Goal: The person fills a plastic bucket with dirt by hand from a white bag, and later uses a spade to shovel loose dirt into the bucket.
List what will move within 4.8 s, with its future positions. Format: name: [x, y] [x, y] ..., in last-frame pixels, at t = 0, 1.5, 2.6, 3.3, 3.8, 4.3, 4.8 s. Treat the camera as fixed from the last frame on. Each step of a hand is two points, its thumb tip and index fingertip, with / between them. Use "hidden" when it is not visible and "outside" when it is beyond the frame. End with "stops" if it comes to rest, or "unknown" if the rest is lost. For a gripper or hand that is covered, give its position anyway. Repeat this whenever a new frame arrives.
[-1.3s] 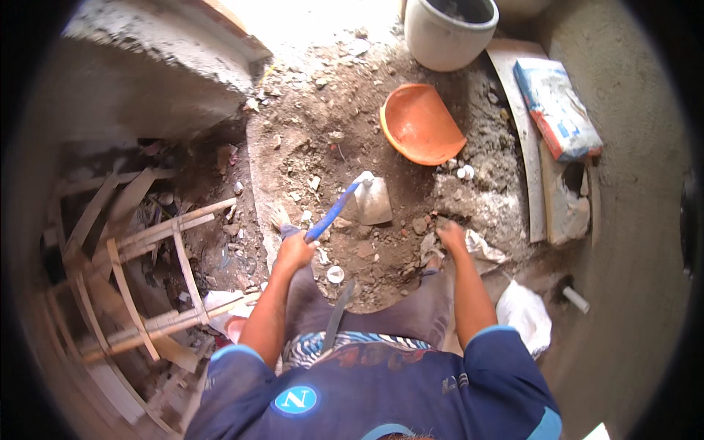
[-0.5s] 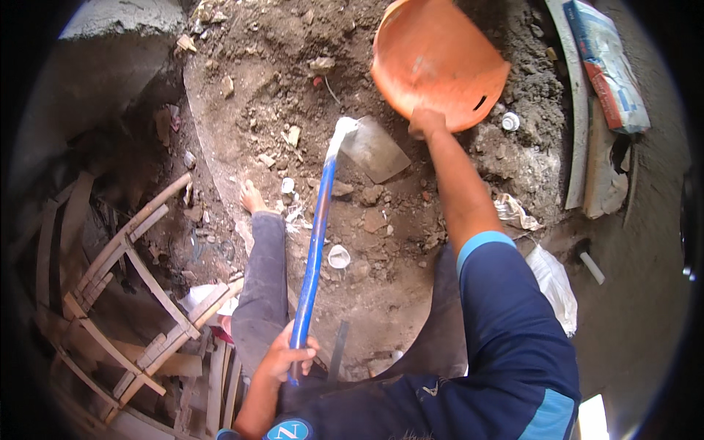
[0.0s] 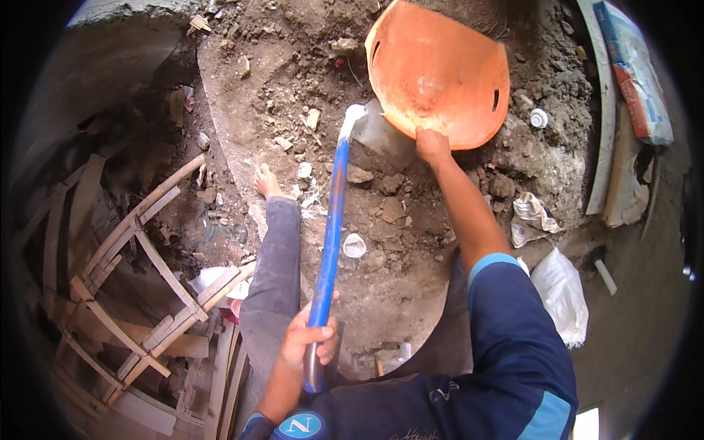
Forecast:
blue-handled hoe: [336, 209] [180, 166] outside outside [354, 41] outside outside
orange plastic scoop bucket: [438, 77] [334, 162] [354, 158] stops
left hand: [328, 333]/[335, 297] [221, 278]/[216, 249] outside [371, 165]/[362, 164] [407, 287]/[410, 276] outside [351, 77]/[343, 74]
right hand: [423, 140]/[422, 135] [339, 213]/[355, 216] outside [310, 44]/[331, 6] [335, 74]/[345, 58] outside outside

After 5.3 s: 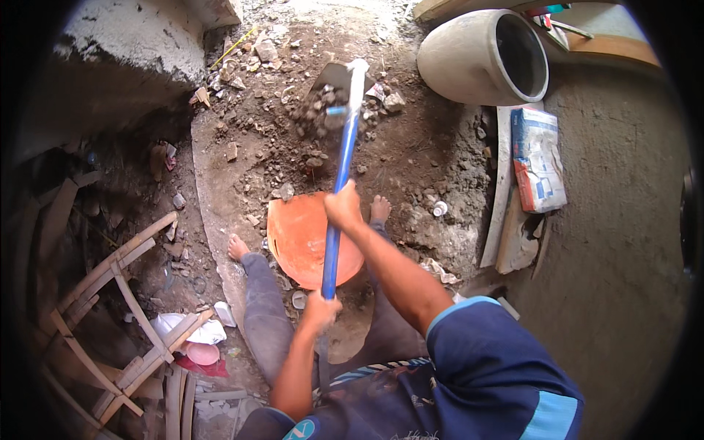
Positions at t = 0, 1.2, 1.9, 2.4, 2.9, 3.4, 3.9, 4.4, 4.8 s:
blue-handled hoe: [345, 159] [343, 206] [328, 127] [337, 166] [313, 131] [320, 142] [289, 117] [331, 195] [302, 98]
left hand: [339, 303]/[334, 300] [350, 343]/[348, 341] [340, 261]/[336, 260] [352, 315]/[352, 310] [336, 277]/[330, 276] [353, 291]/[351, 288] [327, 250]/[323, 251] [366, 333]/[364, 334] [328, 231]/[329, 234]
right hand: [335, 197]/[344, 189] [338, 245]/[346, 234] [326, 140]/[338, 132] [330, 199]/[338, 185] [308, 152]/[320, 144] [315, 182]/[322, 168] [288, 131]/[299, 123] [329, 231]/[335, 216] [293, 107]/[307, 98]

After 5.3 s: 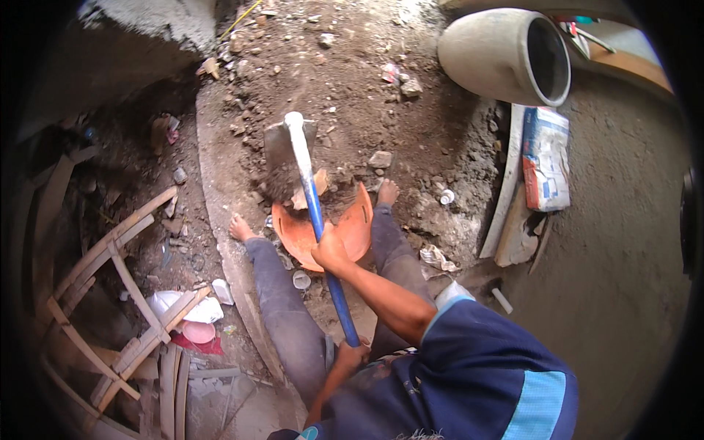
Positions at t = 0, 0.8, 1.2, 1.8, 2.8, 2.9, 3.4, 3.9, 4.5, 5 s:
blue-handled hoe: [315, 211] [398, 135] [353, 213] [430, 154] [370, 222] [376, 211] [358, 178] [402, 149] [354, 215] [346, 169]
left hand: [366, 343]/[364, 341] [351, 255]/[347, 251] [335, 359]/[333, 357] [367, 226]/[366, 221] [297, 356]/[292, 349] [301, 342]/[298, 335] [318, 316]/[315, 313] [339, 278]/[336, 270] [342, 352]/[338, 352] [338, 305]/[335, 303]
right hand: [318, 238]/[326, 226] [382, 144]/[387, 146] [341, 241]/[352, 234] [423, 149]/[424, 151] [341, 248]/[356, 239] [351, 233]/[367, 224] [341, 199]/[353, 195] [382, 165]/[396, 159] [346, 246]/[355, 234] [338, 195]/[349, 188]

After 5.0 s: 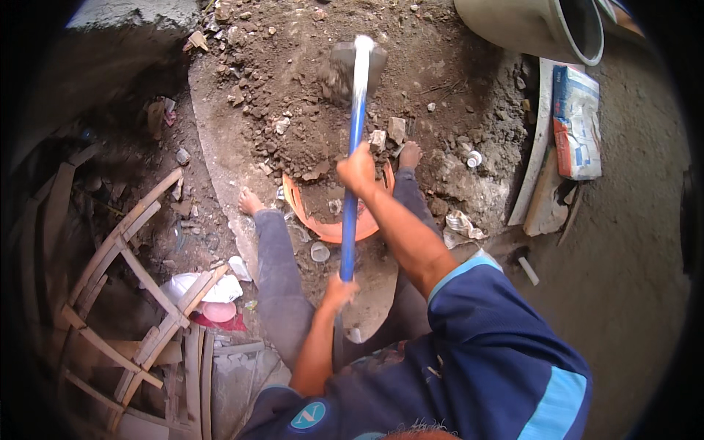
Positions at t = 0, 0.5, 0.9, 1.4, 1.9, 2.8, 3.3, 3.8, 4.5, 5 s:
blue-handled hoe: [356, 132] [396, 100] [349, 175] [351, 101] [376, 138] [422, 103] [365, 96] [450, 28] [459, 44] [385, 60]
left hand: [357, 284]/[353, 282] [361, 259]/[358, 257] [373, 322]/[372, 321] [354, 250]/[352, 248] [381, 304]/[379, 300] [390, 269]/[387, 263] [372, 241]/[370, 238] [376, 162]/[372, 162] [389, 184]/[382, 180] [384, 206]/[379, 200]
right hand: [350, 162]/[362, 153] [376, 134]/[393, 120] [348, 211]/[358, 197] [344, 128]/[357, 117] [365, 193]/[378, 173] [400, 159]/[417, 142] [359, 124]/[368, 115] [421, 36]/[436, 31] [431, 61]/[444, 53] [373, 70]/[381, 69]

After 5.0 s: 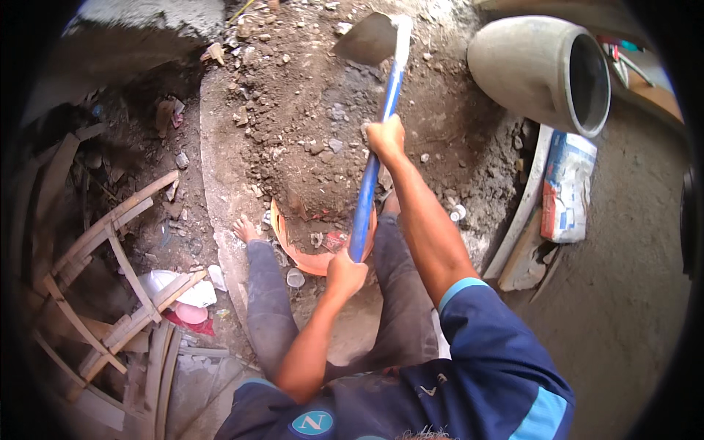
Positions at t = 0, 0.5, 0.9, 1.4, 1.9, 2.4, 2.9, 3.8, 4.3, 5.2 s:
blue-handled hoe: [388, 113] [380, 89] [383, 183] [455, 79] [356, 200] [424, 127] [387, 147] [459, 112] [411, 182] [457, 142]
left hand: [360, 253]/[357, 246] [395, 202]/[391, 177] [351, 325]/[343, 326] [385, 194]/[381, 192] [340, 339]/[339, 337] [375, 240]/[369, 237] [350, 294]/[348, 288] [376, 225]/[374, 213] [353, 314]/[351, 309] [368, 265]/[367, 253]
right hand: [375, 120]/[384, 120] [365, 59]/[369, 61] [366, 225]/[377, 212] [438, 81]/[445, 80] [343, 242]/[355, 231] [412, 134]/[419, 132] [362, 204]/[375, 191] [432, 124]/[442, 120] [385, 221]/[397, 211] [419, 174]/[430, 167]

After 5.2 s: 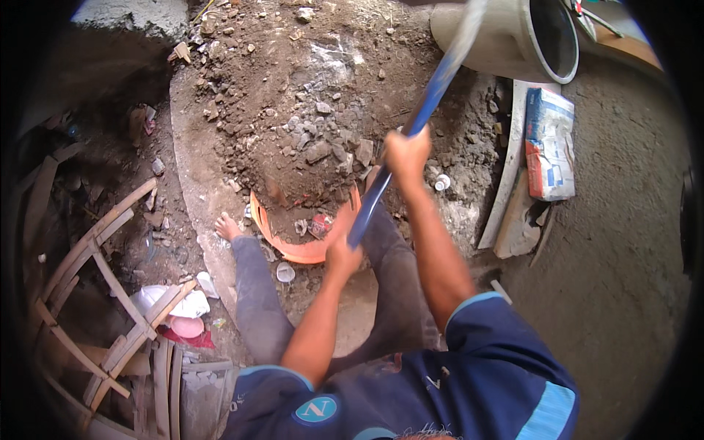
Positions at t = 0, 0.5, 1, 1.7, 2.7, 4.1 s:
blue-handled hoe: [430, 99] [331, 176] [377, 75] [400, 66] [367, 59] [400, 154]
left hand: [355, 241]/[353, 228] [327, 320]/[325, 315] [352, 218]/[354, 213] [343, 207]/[342, 201] [353, 196]/[352, 196] [348, 307]/[346, 302]
right hand: [395, 134]/[405, 127] [324, 211]/[330, 205] [363, 89]/[377, 84] [374, 81]/[393, 74] [355, 73]/[371, 66] [366, 197]/[382, 189]

